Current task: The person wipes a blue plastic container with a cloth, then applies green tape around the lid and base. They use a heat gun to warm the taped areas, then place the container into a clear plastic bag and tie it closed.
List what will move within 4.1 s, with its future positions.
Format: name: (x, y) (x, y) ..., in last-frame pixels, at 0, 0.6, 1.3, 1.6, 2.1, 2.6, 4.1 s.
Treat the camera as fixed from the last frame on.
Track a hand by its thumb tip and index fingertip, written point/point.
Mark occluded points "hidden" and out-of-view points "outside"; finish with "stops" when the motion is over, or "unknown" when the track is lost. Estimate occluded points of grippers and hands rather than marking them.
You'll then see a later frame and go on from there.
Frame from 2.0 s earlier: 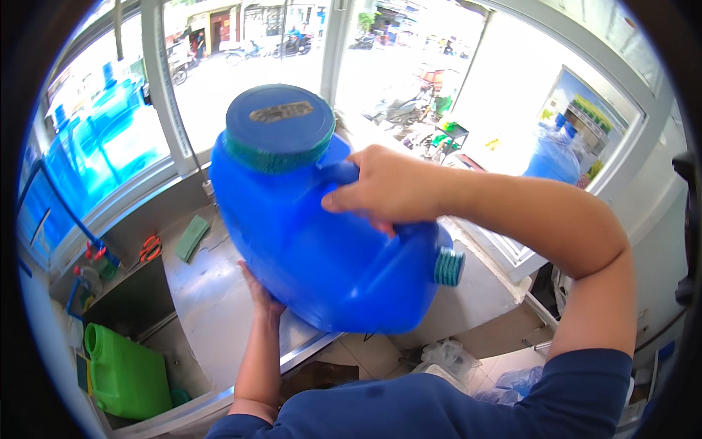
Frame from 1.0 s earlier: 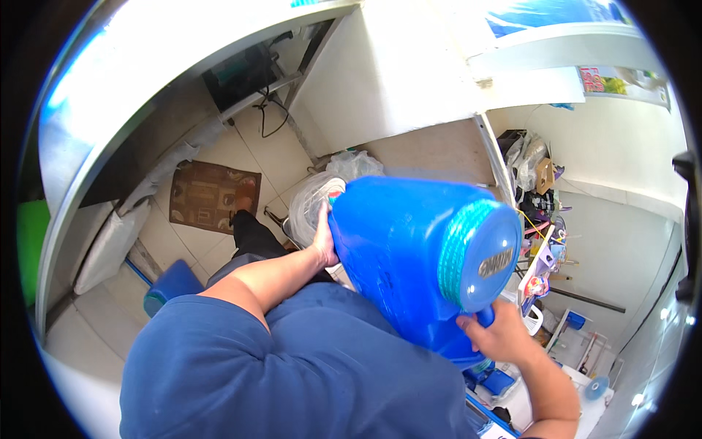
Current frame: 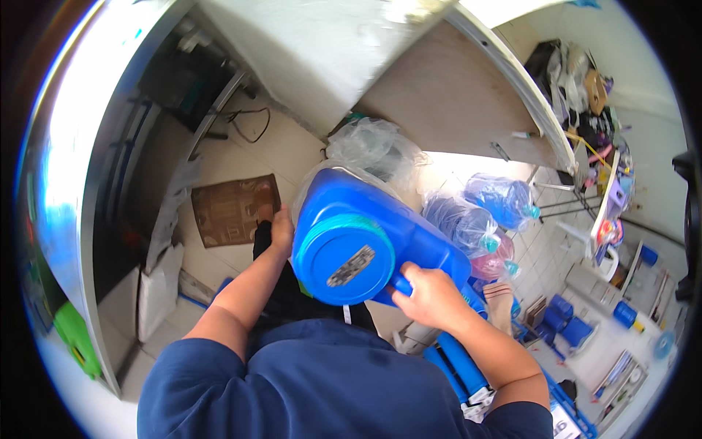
clear plastic bag: (318, 181) (373, 178) (399, 182) (395, 180) (457, 273) hidden (481, 397)
left hand: (287, 204)/(292, 209) (297, 176)/(291, 175) (292, 190)/(285, 185) (285, 197)/(277, 194) (258, 218)/(258, 207) unknown
right hand: (389, 294)/(400, 278) (399, 226)/(402, 230) (419, 239)/(416, 231) (406, 257)/(416, 245) (467, 290)/(467, 281) (534, 391)/(558, 369) (423, 248)/(415, 229)

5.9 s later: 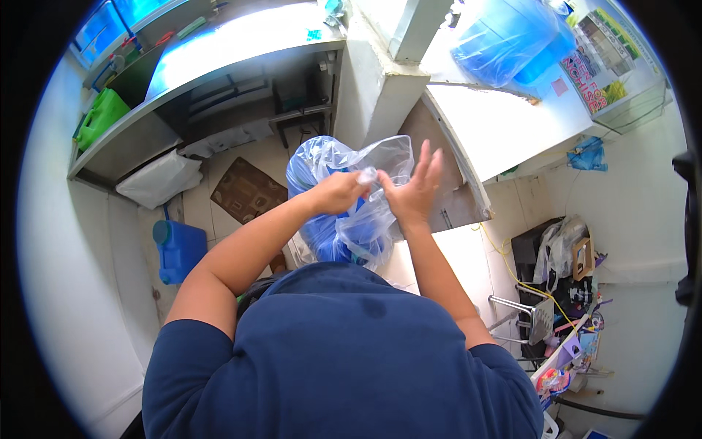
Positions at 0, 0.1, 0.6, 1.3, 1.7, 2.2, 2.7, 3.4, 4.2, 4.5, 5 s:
left hand: (371, 184)/(364, 193) (367, 200)/(362, 198) (381, 177)/(372, 186) (367, 146)/(377, 168) (368, 165)/(367, 166) (359, 198)/(374, 150) (359, 199)/(375, 163) (365, 189)/(379, 181) (339, 182)/(338, 188) (362, 176)/(367, 155) (350, 189)/(345, 186)
right hand: (392, 170)/(421, 152) (395, 197)/(407, 193) (411, 154)/(404, 162) (366, 188)/(362, 185) (364, 186)/(372, 183) (373, 183)/(369, 176) (374, 191)/(366, 182) (376, 182)/(368, 187) (364, 196)/(367, 195) (371, 190)/(366, 188) (362, 191)/(361, 188)

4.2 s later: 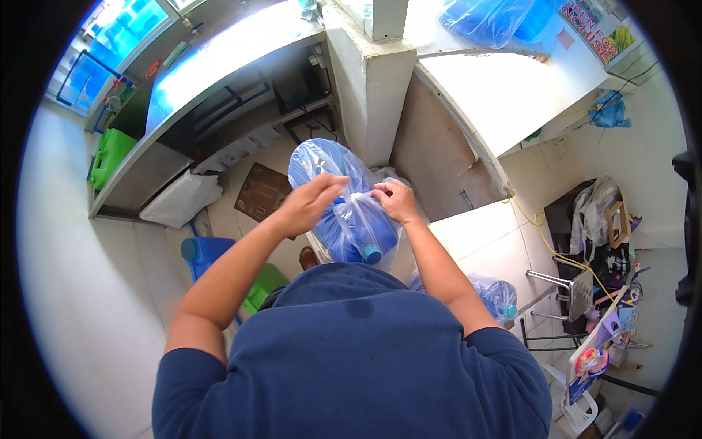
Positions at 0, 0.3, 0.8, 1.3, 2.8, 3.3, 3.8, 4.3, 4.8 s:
left hand: (335, 189)/(338, 193) (363, 176)/(367, 151) (355, 190)/(351, 187) (351, 190)/(350, 191) (347, 189)/(340, 170) (357, 201)/(349, 191) (351, 199)/(343, 200) (337, 199)/(339, 187) (335, 195)/(340, 184)
right hand: (374, 193)/(378, 191) (378, 187)/(374, 185) (367, 190)/(367, 187) (369, 194)/(373, 191) (355, 192)/(354, 188) (358, 188)/(356, 191) (365, 193)/(366, 189) (373, 198)/(378, 194) (344, 220)/(350, 218)

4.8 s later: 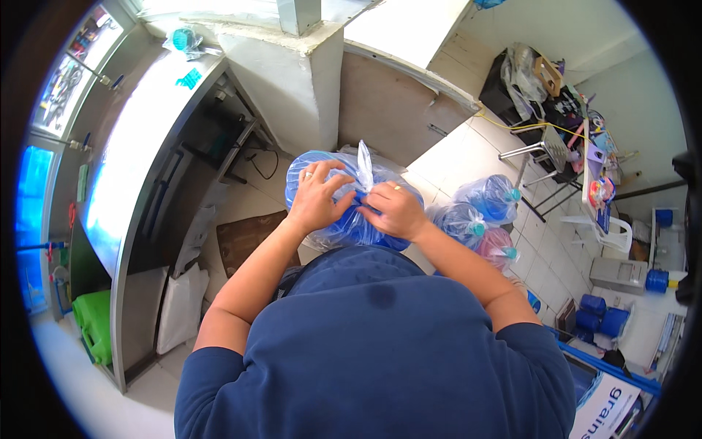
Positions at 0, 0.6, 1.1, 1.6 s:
left hand: (352, 196)/(349, 183) (348, 225)/(353, 211) (353, 195)/(360, 181) (282, 193)/(281, 184)

